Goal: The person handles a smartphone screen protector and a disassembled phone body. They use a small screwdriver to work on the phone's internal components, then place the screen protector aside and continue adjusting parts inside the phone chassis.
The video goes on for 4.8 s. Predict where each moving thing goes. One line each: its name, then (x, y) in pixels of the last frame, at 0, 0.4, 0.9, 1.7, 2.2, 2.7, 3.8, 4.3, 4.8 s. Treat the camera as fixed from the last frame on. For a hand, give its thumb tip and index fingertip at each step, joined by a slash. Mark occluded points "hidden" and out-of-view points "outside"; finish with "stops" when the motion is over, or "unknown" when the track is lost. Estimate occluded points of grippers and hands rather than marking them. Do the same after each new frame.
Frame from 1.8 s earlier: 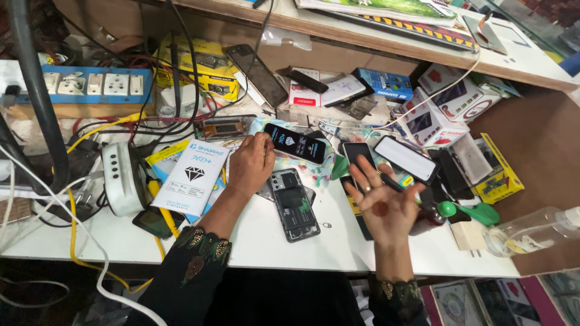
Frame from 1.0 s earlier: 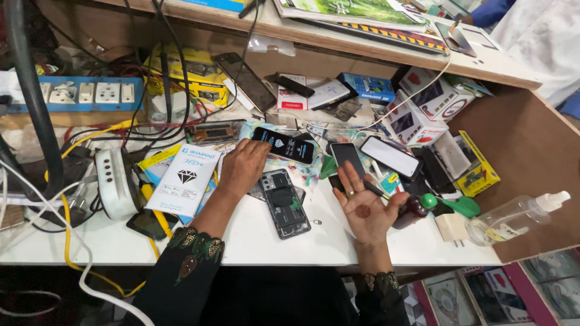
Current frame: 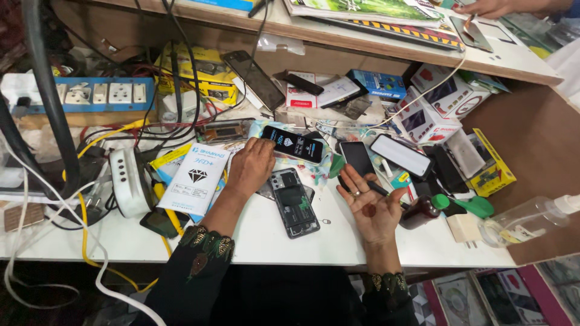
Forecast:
small black and green screwdriver: (381, 191) (367, 199) (364, 193) (380, 199) (396, 195) (397, 197) (361, 187) (364, 187) (367, 187)
left hand: (271, 154)/(273, 146) (275, 153)/(272, 129) (272, 149)/(268, 122) (273, 153)/(271, 145) (270, 156)/(273, 146) (271, 154)/(271, 146) stops
right hand: (408, 187)/(366, 175) (363, 186)/(374, 173) (351, 177)/(380, 166) (385, 174)/(390, 169) (401, 174)/(397, 172) (402, 176)/(399, 173) (360, 177)/(363, 167) (364, 176)/(367, 175) (366, 178)/(368, 177)

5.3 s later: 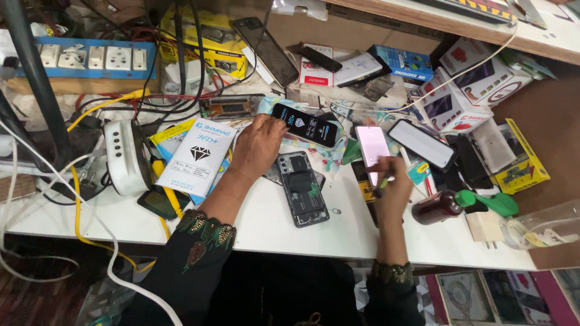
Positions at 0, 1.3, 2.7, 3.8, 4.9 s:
disassembled grey phone body: (302, 189) (319, 144) (287, 147) (290, 149) (296, 156)
small black and green screwdriver: (384, 181) (329, 162) (334, 224) (262, 227) (368, 172)
left hand: (281, 132)/(281, 127) (297, 132)/(322, 142) (292, 129)/(298, 130) (294, 130)/(304, 128) (294, 131)/(316, 140)
right hand: (379, 160)/(379, 162) (310, 165)/(340, 150) (314, 198)/(313, 194) (240, 222)/(251, 218) (341, 161)/(346, 152)

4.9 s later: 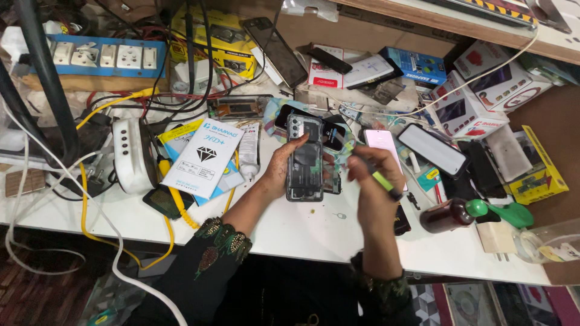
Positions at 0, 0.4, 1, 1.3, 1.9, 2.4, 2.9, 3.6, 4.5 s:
disassembled grey phone body: (304, 158) (307, 163) (309, 170) (313, 173) (311, 170) (309, 167) (306, 164) (299, 156) (298, 158)
small black and green screwdriver: (378, 177) (371, 169) (383, 158) (394, 152) (368, 167) (371, 166) (376, 182) (349, 199) (346, 200)
left hand: (303, 134)/(324, 143) (306, 137)/(331, 145) (315, 155)/(333, 155) (319, 160)/(337, 162) (314, 159)/(334, 158) (311, 156)/(331, 154) (306, 151)/(327, 148) (293, 141)/(318, 130) (293, 144)/(320, 132)
right hand: (350, 165)/(355, 156) (355, 158)/(352, 148) (365, 155)/(378, 144) (376, 152)/(418, 141) (350, 165)/(363, 156) (355, 165)/(367, 157) (361, 170)/(374, 170) (326, 177)/(332, 173) (325, 181)/(332, 178)

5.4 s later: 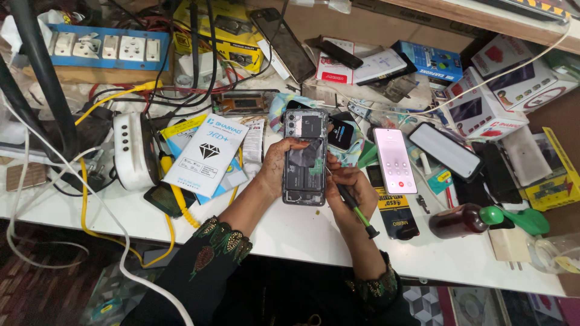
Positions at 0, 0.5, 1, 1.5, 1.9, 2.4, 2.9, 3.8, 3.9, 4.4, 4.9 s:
disassembled grey phone body: (305, 158) (306, 159) (305, 158) (302, 154) (288, 141) (346, 154) (333, 196) stops
small black and green screwdriver: (353, 205) (357, 207) (356, 205) (356, 206) (339, 183) (405, 186) (397, 179) (383, 187) (382, 187) (377, 187) (375, 188)
left hand: (302, 142)/(330, 141) (301, 143)/(330, 131) (301, 143)/(329, 132) (296, 140)/(324, 128) (279, 125)/(302, 114) (329, 178)/(339, 151) (328, 149)/(346, 166) (348, 189)/(347, 153) stops
right hand: (329, 182)/(335, 181) (333, 183)/(340, 183) (331, 181)/(338, 180) (335, 175)/(341, 172) (316, 176)/(314, 163) (392, 156)/(391, 153) (366, 160)/(366, 155) (360, 165)/(363, 167) (358, 167)/(364, 168) (353, 167)/(358, 168) (350, 170)/(356, 169)

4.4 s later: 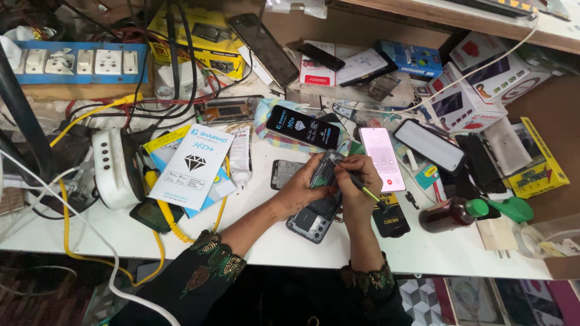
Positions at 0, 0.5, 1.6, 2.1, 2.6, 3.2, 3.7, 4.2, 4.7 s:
disassembled grey phone body: (320, 197) (319, 196) (320, 196) (316, 187) (316, 185) (320, 190) (318, 191) (317, 189) (307, 191)
small black and green screwdriver: (364, 188) (362, 189) (369, 188) (363, 193) (383, 232) (385, 234) (370, 237) (362, 232) (371, 227)
left hand: (334, 191)/(335, 155) (334, 191)/(334, 153) (336, 191)/(336, 154) (329, 179)/(323, 146) (328, 174)/(322, 148) (331, 176)/(334, 155) (330, 179)/(336, 157) (329, 179)/(333, 156) (319, 177)/(319, 160)
right hand: (339, 170)/(344, 170) (337, 173)/(342, 172) (341, 171)/(346, 170) (342, 169)/(347, 167) (367, 202)/(355, 206) (363, 208)/(352, 213) (347, 218)/(338, 222) (338, 216)/(331, 222) (358, 206)/(340, 219)

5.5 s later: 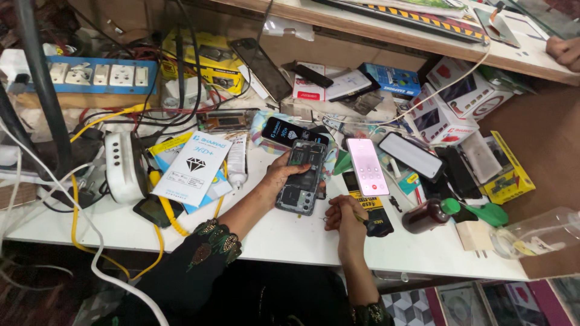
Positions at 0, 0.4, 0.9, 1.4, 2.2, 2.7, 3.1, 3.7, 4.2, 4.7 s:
disassembled grey phone body: (302, 177) (305, 173) (305, 173) (309, 179) (310, 182) (311, 181) (309, 180) (309, 185) (309, 182) (311, 187)
small black and green screwdriver: (357, 214) (356, 215) (363, 209) (372, 148) (374, 162) (375, 163) (343, 168) (327, 174) (363, 160) (362, 165)
left hand: (309, 167)/(312, 154) (313, 164)/(316, 151) (315, 163)/(315, 149) (320, 171)/(320, 151) (321, 175)/(324, 154) (322, 174)/(325, 152) (320, 173)/(320, 152) (319, 179)/(321, 152) (320, 175)/(321, 153) (323, 179)/(322, 156)
right hand: (343, 198)/(332, 203) (341, 200)/(332, 200) (345, 196)/(342, 188) (349, 137)/(348, 135) (348, 156)/(349, 155) (351, 154)/(350, 153) (330, 152)/(329, 142) (329, 156)/(329, 150) (352, 141)/(352, 140) (336, 152)/(337, 152)

